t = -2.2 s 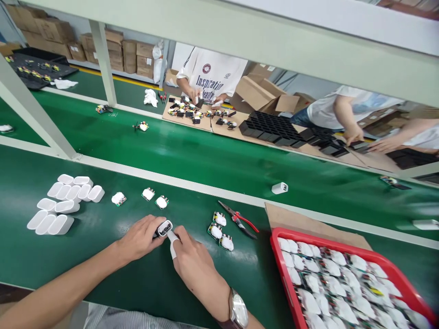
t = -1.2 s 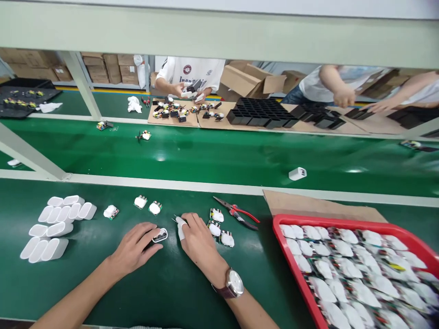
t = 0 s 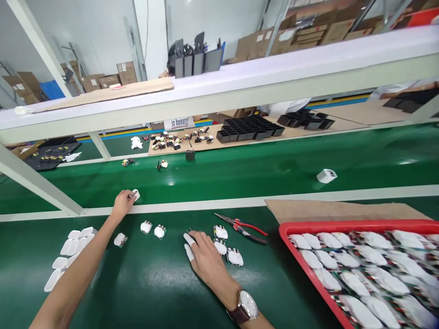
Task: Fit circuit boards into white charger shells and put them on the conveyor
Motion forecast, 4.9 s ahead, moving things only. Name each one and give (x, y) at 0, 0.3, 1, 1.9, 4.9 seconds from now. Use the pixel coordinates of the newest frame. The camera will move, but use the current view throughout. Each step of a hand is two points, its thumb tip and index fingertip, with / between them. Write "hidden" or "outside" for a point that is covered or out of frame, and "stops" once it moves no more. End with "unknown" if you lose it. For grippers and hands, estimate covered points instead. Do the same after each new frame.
white charger shell: (135, 195) (236, 187) stops
white charger shell: (100, 241) (100, 241) (137, 243) (158, 253) hidden
circuit board with white padding: (160, 231) (160, 231) (174, 248) (164, 254) hidden
metal tweezers: (189, 234) (192, 237) (199, 243) stops
left hand: (138, 193)/(135, 194) (114, 213)/(109, 212) (135, 249)/(135, 249) (158, 260)/(157, 236) unknown
right hand: (193, 245)/(184, 237) (170, 241)/(168, 231) (178, 259)/(174, 246) (177, 261)/(167, 260) (337, 238)/(339, 230)

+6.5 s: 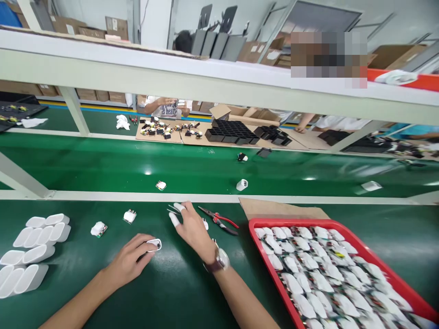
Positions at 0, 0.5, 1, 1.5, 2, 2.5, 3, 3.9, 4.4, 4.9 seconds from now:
white charger shell: (154, 244) (146, 245) (143, 245) (141, 246) (141, 244) (141, 244) (145, 243) (170, 245) (153, 184) (144, 181)
circuit board with white padding: (160, 186) (155, 210) (156, 216) stops
metal tweezers: (174, 211) (171, 229) (167, 250) (164, 243) (163, 242) (161, 244) (164, 246) (185, 239) stops
left hand: (151, 253)/(159, 250) (148, 252)/(151, 239) (148, 253)/(151, 236) (148, 253)/(151, 233) (149, 255)/(151, 233) (149, 255)/(151, 233) (150, 254)/(157, 249) (149, 235)/(150, 239) (141, 187)/(133, 189) unknown
right hand: (175, 214)/(173, 208) (158, 209)/(155, 203) (178, 255)/(173, 261) (176, 251)/(168, 255) (178, 253)/(170, 256) (172, 250)/(164, 256) (176, 253)/(171, 258) (155, 253)/(155, 231) (170, 241)/(168, 231) (172, 229)/(170, 220)

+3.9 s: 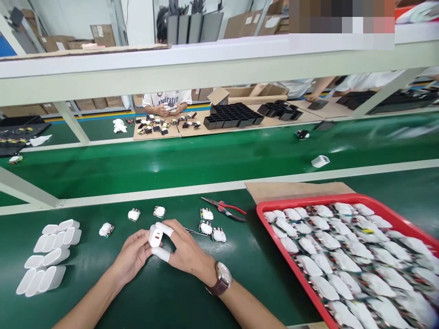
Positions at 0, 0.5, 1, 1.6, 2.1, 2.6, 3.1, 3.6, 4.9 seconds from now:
white charger shell: (156, 237) (137, 181) (127, 180) stops
white charger shell: (71, 236) hidden hidden (77, 235) (146, 239) (147, 242) (148, 242) (149, 244) (155, 244)
circuit board with white padding: (159, 212) (159, 212) (159, 212) (156, 234) (160, 243) (153, 241) (152, 241) hidden hidden
left hand: (151, 231)/(153, 235) (138, 186)/(131, 190) unknown
right hand: (157, 248)/(155, 227) (174, 235)/(172, 226) (175, 224)/(173, 215) (161, 234)/(155, 231) (168, 245)/(159, 234) (164, 247)/(151, 230) (163, 246)/(150, 239) (154, 252)/(149, 249) (164, 242)/(157, 228)

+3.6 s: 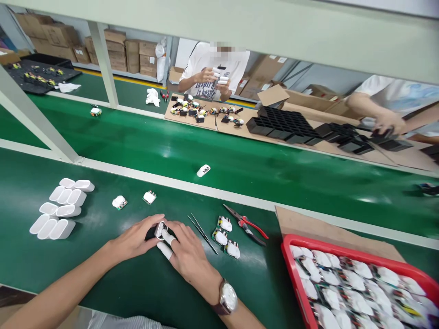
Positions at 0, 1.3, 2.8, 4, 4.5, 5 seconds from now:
white charger shell: (161, 230) (167, 240) (160, 242) (166, 241) (197, 250) (226, 244)
metal tweezers: (203, 234) (203, 234) (176, 244) (178, 240) (191, 225) (195, 226)
left hand: (157, 239)/(164, 216) (158, 239)/(164, 221) (163, 239)/(172, 228) (165, 244)/(170, 233) (163, 240)/(171, 241) (162, 209)/(160, 213)
right hand: (166, 242)/(161, 237) (179, 236)/(176, 220) (189, 253)/(185, 263) (186, 248)/(182, 256) (198, 238)/(190, 235) (194, 231)/(188, 223)

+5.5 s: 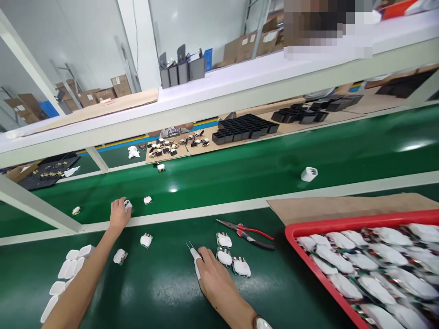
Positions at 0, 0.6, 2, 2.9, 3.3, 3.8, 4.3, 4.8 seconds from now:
white charger shell: (128, 206) (154, 207) stops
white charger shell: (86, 251) (86, 251) hidden (111, 245) (159, 270) (154, 275) (160, 274) (159, 276)
circuit board with white padding: (147, 199) (177, 232) (152, 260) (158, 264) (147, 270) (125, 262) (109, 261) (106, 266)
circuit board with white padding: (76, 210) (76, 210) (123, 209) (162, 246) stops
metal tweezers: (193, 251) (192, 250) (202, 263) stops
left hand: (132, 205)/(130, 198) (173, 238)/(179, 221) (127, 210)/(130, 203) (114, 250)/(115, 252) (160, 283)/(160, 258) (153, 280)/(157, 265) (159, 282)/(158, 254) (158, 287)/(159, 254)
right hand: (208, 268)/(196, 263) (209, 270)/(197, 268) (176, 266)/(164, 255) (183, 271)/(173, 265) (185, 277)/(176, 263) (177, 277)/(168, 260) (173, 282)/(160, 263) (174, 285)/(157, 263)

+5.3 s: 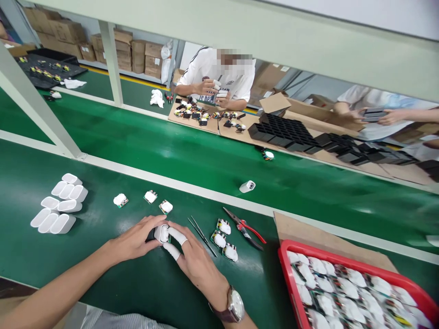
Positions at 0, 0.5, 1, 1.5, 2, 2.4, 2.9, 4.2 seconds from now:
white charger shell: (161, 233) (163, 235) (167, 232) (167, 234) (165, 234) (167, 235) (165, 217) (154, 158)
white charger shell: (79, 193) (79, 193) (79, 193) (79, 193) (79, 193) (79, 193) (79, 193) (142, 218)
circuit board with white padding: (166, 207) (166, 207) (166, 207) (166, 207) (166, 207) (166, 207) (166, 207) (170, 230)
metal tweezers: (202, 237) (202, 237) (195, 223) (179, 237) (176, 237) (182, 223) (187, 217) (195, 230)
left hand: (158, 240)/(167, 218) (154, 242)/(163, 224) (157, 239)/(166, 239) (160, 239)/(165, 232) (160, 239)/(163, 229) (159, 240)/(168, 242) (158, 207)/(157, 209) (146, 217)/(143, 221)
right hand: (175, 244)/(165, 229) (164, 242)/(162, 230) (196, 233)/(193, 221) (187, 247)/(178, 246) (184, 241)/(179, 248) (195, 238)/(184, 234) (197, 236)/(188, 228) (175, 236)/(169, 233)

